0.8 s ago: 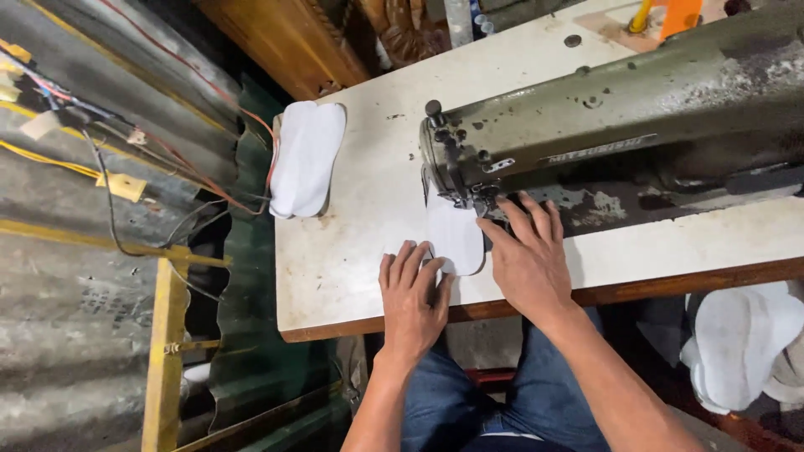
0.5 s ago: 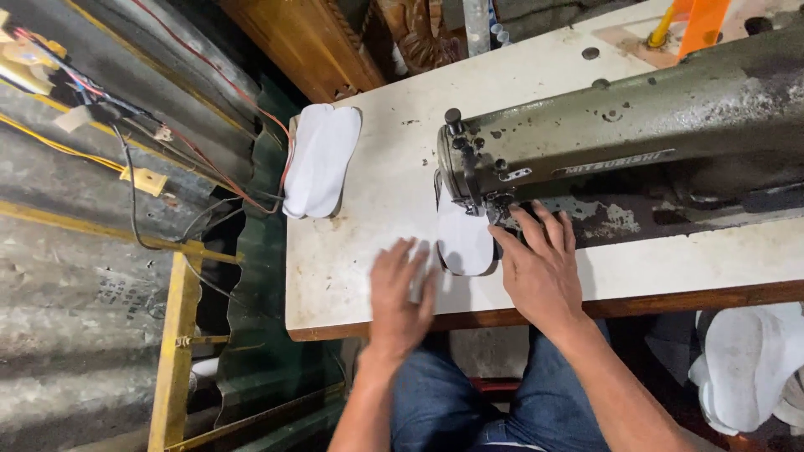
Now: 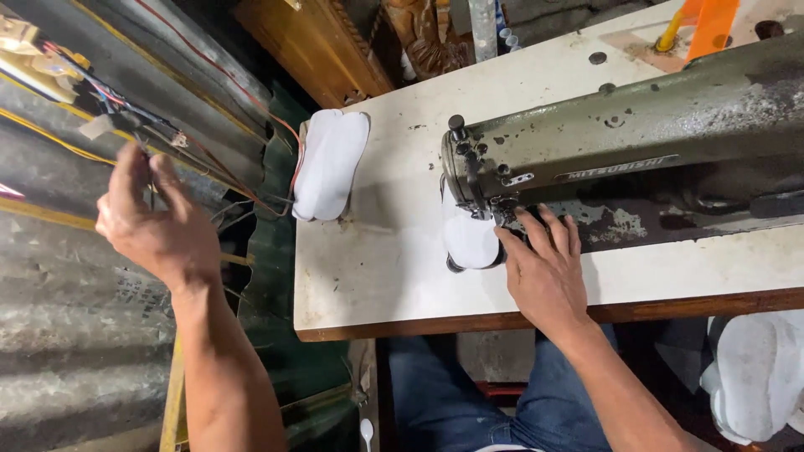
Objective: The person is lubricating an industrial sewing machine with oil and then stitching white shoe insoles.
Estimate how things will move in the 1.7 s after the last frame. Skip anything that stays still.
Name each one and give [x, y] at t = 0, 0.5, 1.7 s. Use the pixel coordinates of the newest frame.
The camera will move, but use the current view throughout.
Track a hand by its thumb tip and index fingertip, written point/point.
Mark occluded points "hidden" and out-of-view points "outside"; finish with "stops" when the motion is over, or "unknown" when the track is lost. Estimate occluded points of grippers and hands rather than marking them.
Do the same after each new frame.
white shoe insole: [469, 231] [470, 224] [452, 180]
black power cord: [151, 182] [137, 162] [148, 177]
left hand: [160, 158]/[131, 147] [137, 135]/[139, 134] [443, 197]/[447, 171]

